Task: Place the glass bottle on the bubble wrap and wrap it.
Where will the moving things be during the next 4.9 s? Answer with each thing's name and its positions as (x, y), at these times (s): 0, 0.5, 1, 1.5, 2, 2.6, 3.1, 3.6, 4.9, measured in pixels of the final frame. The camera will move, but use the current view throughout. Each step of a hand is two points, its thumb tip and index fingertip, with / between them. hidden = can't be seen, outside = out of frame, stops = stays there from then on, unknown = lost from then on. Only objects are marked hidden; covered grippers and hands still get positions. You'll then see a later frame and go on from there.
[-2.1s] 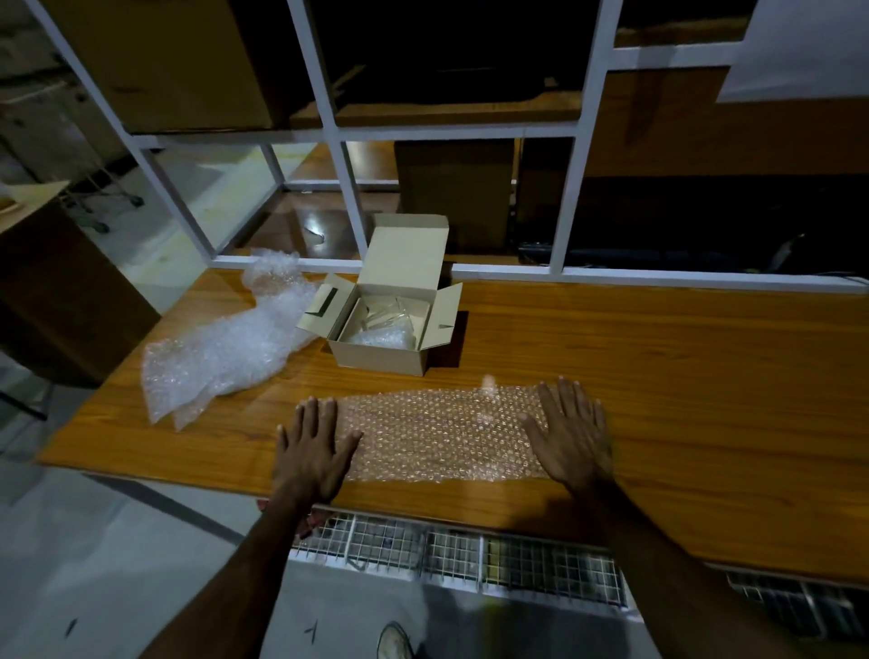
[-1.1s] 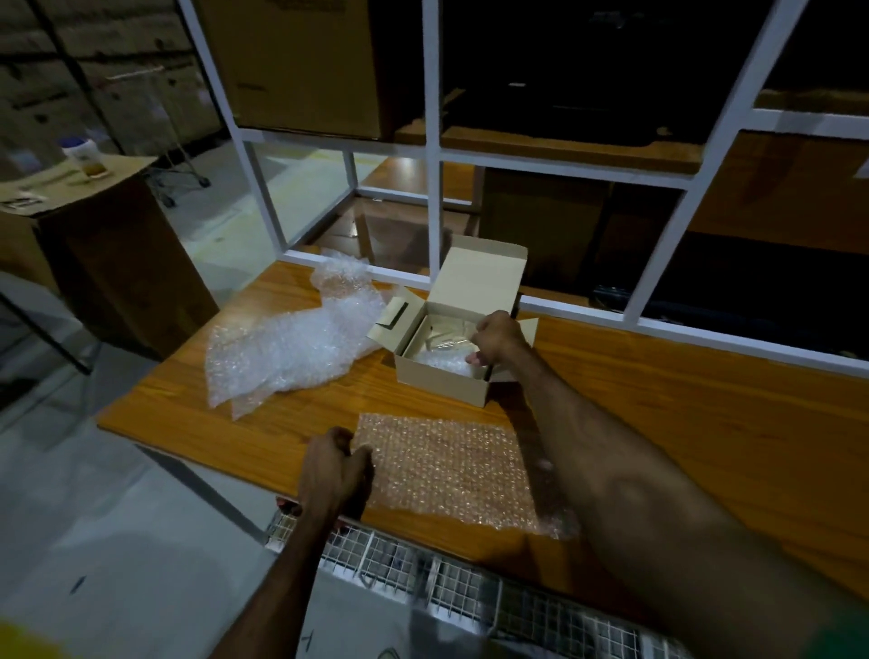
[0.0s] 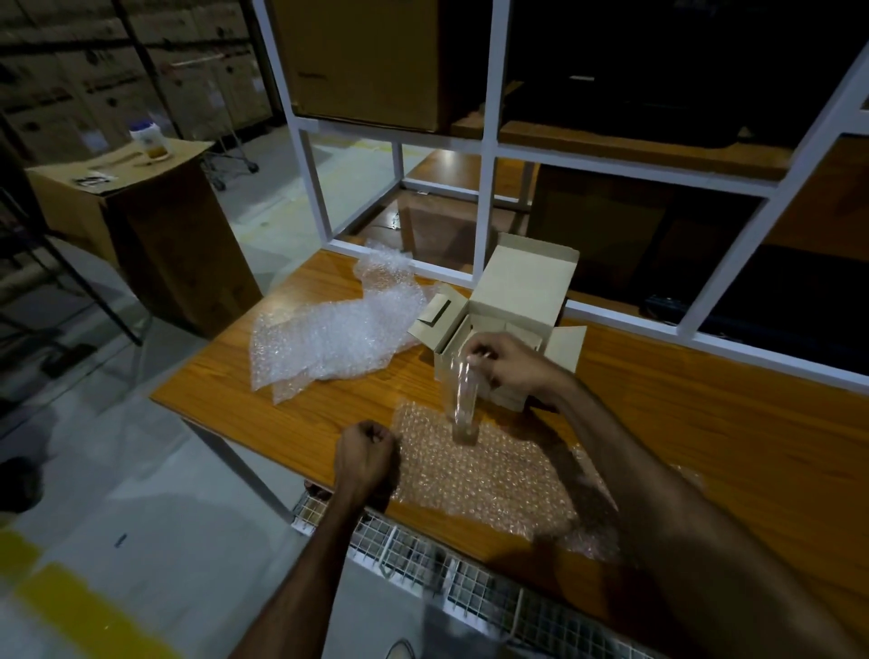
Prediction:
bubble wrap sheet: (530, 486) (546, 486) (557, 493) (562, 496) (565, 494) (570, 493) (577, 492) (586, 490) (595, 488)
small clear glass bottle: (464, 398) (437, 447) (440, 449) (440, 451) (441, 444) (450, 443) hidden hidden hidden
left hand: (391, 438)/(391, 447) (393, 434)/(395, 443) (411, 429)/(415, 434) (437, 451)/(425, 420) (461, 440)/(417, 411) (471, 446)/(432, 435) (492, 446)/(468, 442) (497, 462)/(497, 456) (545, 490)/(526, 473)
right hand: (471, 358)/(463, 363) (435, 416)/(431, 424) (436, 414)/(432, 419) (440, 415)/(436, 420) (443, 418)/(441, 419) (475, 467)/(461, 457) (515, 480)/(493, 464) (552, 502)/(526, 487) (613, 539)/(594, 524)

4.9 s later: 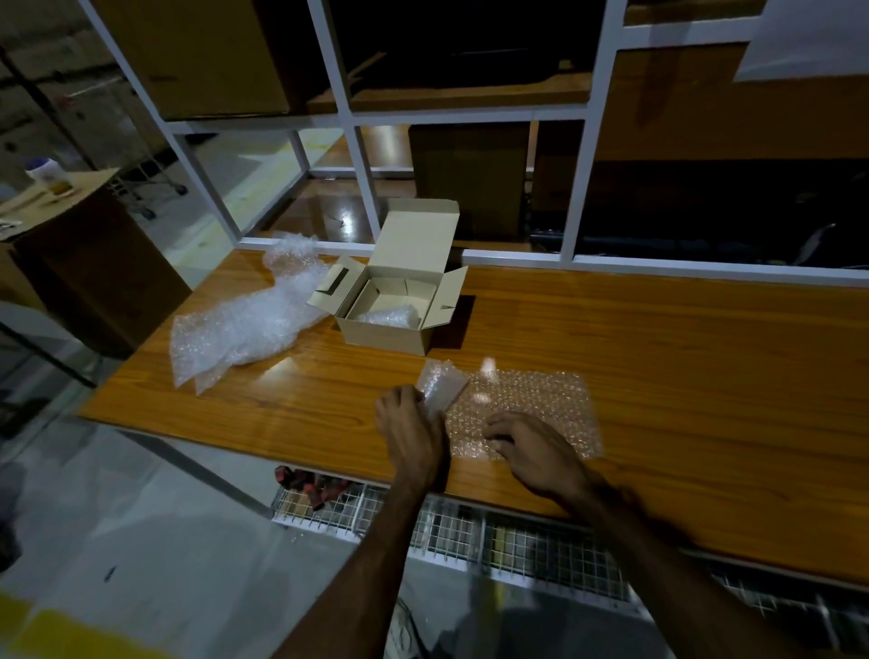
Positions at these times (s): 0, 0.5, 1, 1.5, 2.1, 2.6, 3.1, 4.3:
bubble wrap sheet: (502, 408) (506, 410) (520, 408) (523, 406) (524, 403) (511, 355) (492, 357) (478, 376)
left hand: (440, 411)/(423, 401) (460, 412)/(433, 394) (482, 427)/(460, 414) (488, 426)/(477, 407) (497, 432)/(484, 424) (488, 393)/(473, 387) (506, 391)/(475, 368) (489, 381)/(481, 369)
right hand: (497, 437)/(483, 429) (526, 435)/(511, 429) (534, 437)/(517, 429) (552, 437)/(545, 419) (580, 424)/(584, 429) (559, 352)/(589, 335) (520, 326)/(536, 306) (496, 338)/(491, 331)

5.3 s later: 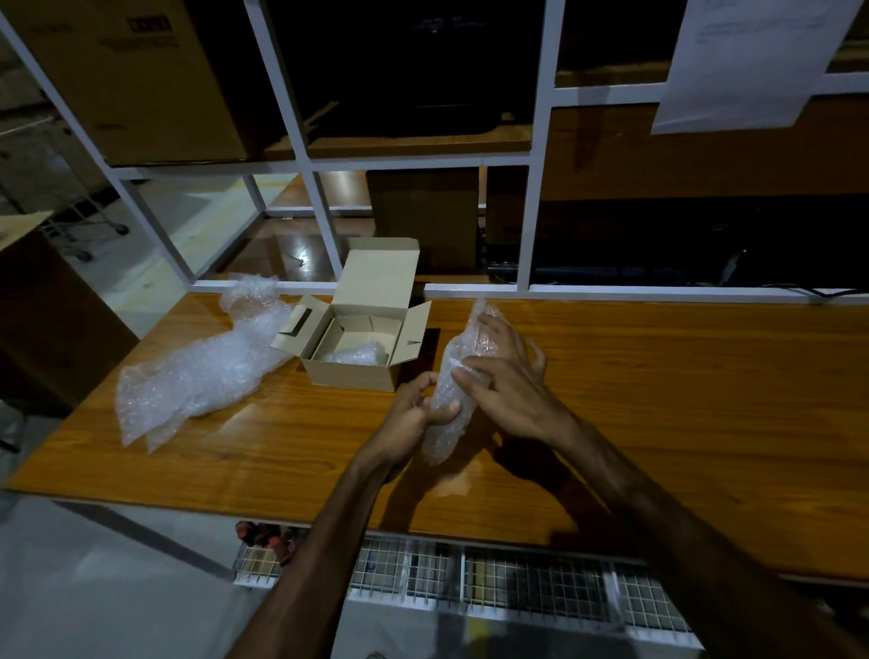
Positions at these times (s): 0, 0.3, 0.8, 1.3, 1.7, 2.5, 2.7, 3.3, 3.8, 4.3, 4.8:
bubble wrap sheet: (456, 387) (461, 377) (447, 396) (450, 410) (457, 404) (456, 392) (454, 391) (454, 371) (445, 367) (423, 362) (382, 363)
left hand: (461, 403)/(455, 387) (461, 398)/(455, 381) (454, 403)/(454, 388) (468, 413)/(444, 342) (468, 402)/(454, 371) (475, 397)/(442, 346) (474, 398)/(439, 349) (457, 393)/(436, 363) (408, 369)/(413, 369) (385, 361)/(385, 370) (374, 355)/(358, 347)
right hand: (456, 371)/(453, 371) (461, 356)/(498, 328) (447, 391)/(457, 360) (463, 395)/(454, 386) (461, 387)/(469, 349) (458, 386)/(457, 386) (456, 392)/(449, 372) (481, 355)/(471, 358) (477, 352)/(463, 357) (450, 347)/(436, 361) (397, 363)/(385, 360)

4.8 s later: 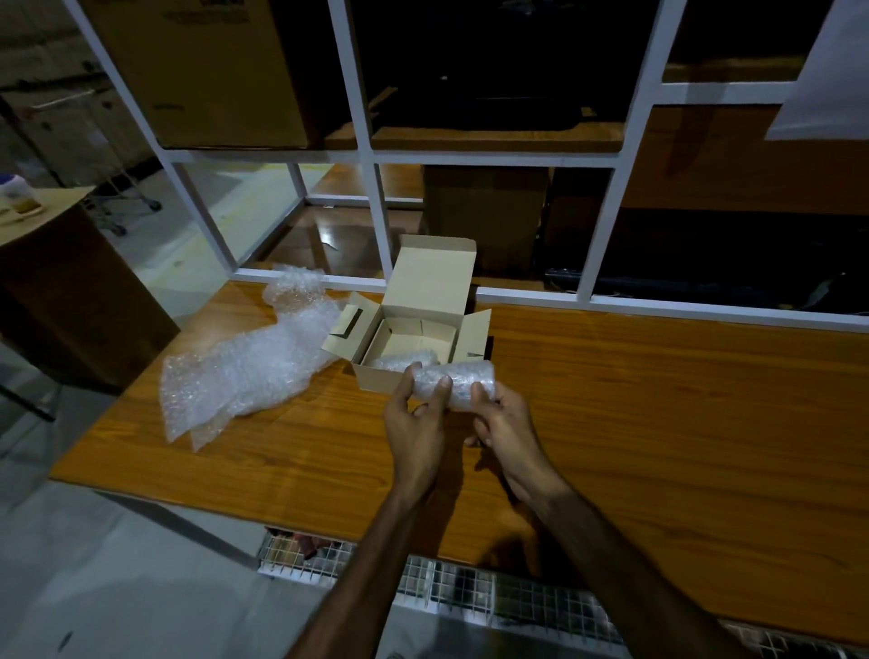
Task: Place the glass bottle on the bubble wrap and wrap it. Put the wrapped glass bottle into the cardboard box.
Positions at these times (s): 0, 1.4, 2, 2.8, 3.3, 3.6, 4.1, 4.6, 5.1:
bubble wrap sheet: (455, 383) (413, 329) (414, 313) (413, 330) (416, 343) (412, 344) (414, 349) (416, 348) (408, 342)
left hand: (449, 376)/(426, 361) (409, 296)/(410, 283) (388, 292)/(382, 289) (393, 323)/(396, 313) (396, 331)/(395, 330) (388, 337)/(393, 324) (384, 365)/(396, 317) (387, 364)/(394, 319) (379, 348)/(383, 330)
right hand: (472, 385)/(456, 379) (401, 315)/(400, 267) (410, 291)/(431, 281) (437, 331)/(431, 330) (422, 346)/(423, 345) (404, 363)/(424, 345) (408, 355)/(427, 346) (434, 359)/(438, 337) (417, 343)/(417, 331)

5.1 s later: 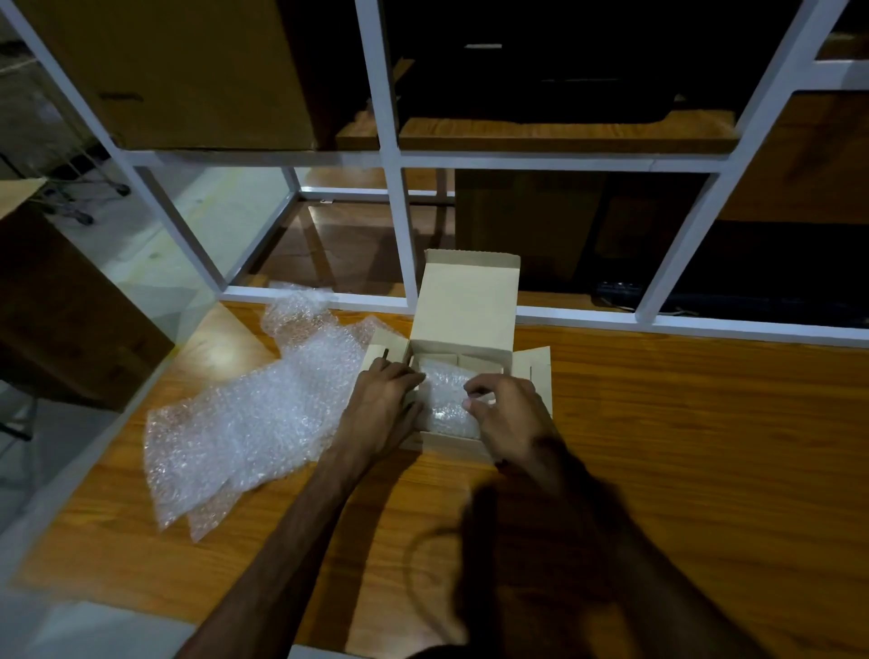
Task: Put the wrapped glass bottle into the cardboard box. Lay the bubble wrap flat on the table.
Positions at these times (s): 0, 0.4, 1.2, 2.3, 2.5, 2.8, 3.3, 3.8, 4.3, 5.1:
bubble wrap sheet: (303, 323) (303, 323) (303, 323) (355, 387) (366, 399) (362, 423) (443, 493) (490, 518) (475, 516) (475, 506)
left hand: (417, 404)/(419, 378) (350, 483)/(350, 472) (309, 434)/(309, 427) (298, 397)/(295, 368) (309, 401)/(298, 359) (270, 426)/(242, 375) (297, 597)/(280, 526) (399, 607)/(385, 583) (469, 558)/(443, 497) (350, 554)/(317, 534)
right hand: (467, 402)/(465, 383) (417, 477)/(411, 467) (338, 445)/(326, 434) (359, 407)/(355, 398) (379, 436)/(397, 422) (429, 489)/(444, 437) (565, 582)/(573, 559) (670, 546)/(678, 518) (516, 564)/(527, 504) (633, 571)/(647, 515)

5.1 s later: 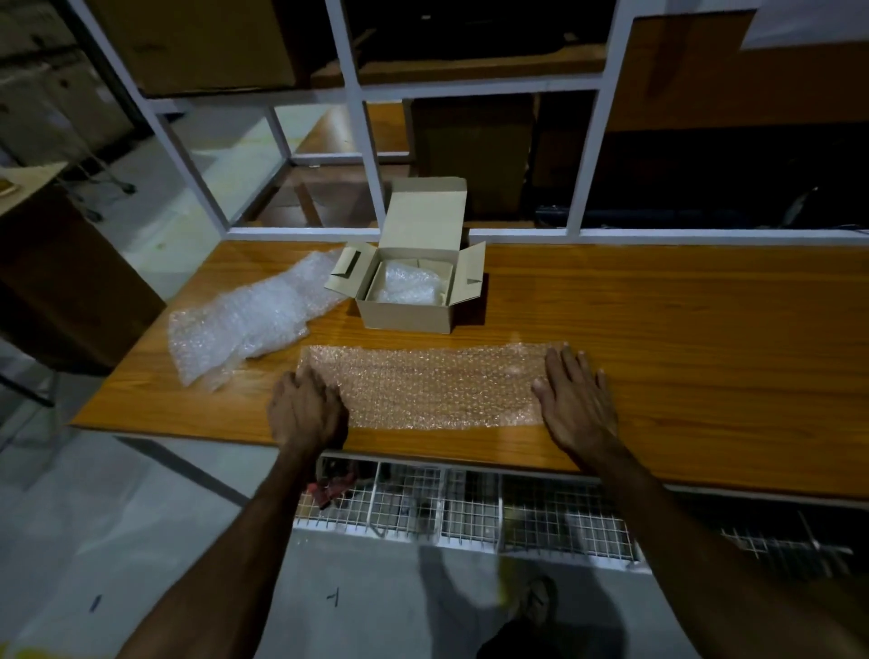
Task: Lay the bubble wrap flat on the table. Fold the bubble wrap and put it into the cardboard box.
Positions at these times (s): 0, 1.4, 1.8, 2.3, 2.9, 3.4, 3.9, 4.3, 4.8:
bubble wrap sheet: (437, 386) (502, 387) (503, 390) (500, 388) (513, 394) (534, 392) (534, 386) (528, 395) (531, 396)
left hand: (330, 387)/(305, 379) (525, 376)/(527, 363) (482, 384)/(473, 355) (466, 385)/(445, 359) (452, 400)/(444, 398) (569, 419)/(558, 396) (539, 410)/(550, 400) (527, 416)/(526, 390) (539, 421)/(502, 391)
right hand: (537, 379)/(553, 349) (586, 392)/(584, 354) (491, 382)/(494, 352) (540, 367)/(559, 340) (568, 414)/(579, 404) (574, 417)/(571, 419) (538, 397)/(530, 366) (527, 392)/(524, 361) (544, 373)/(551, 350)

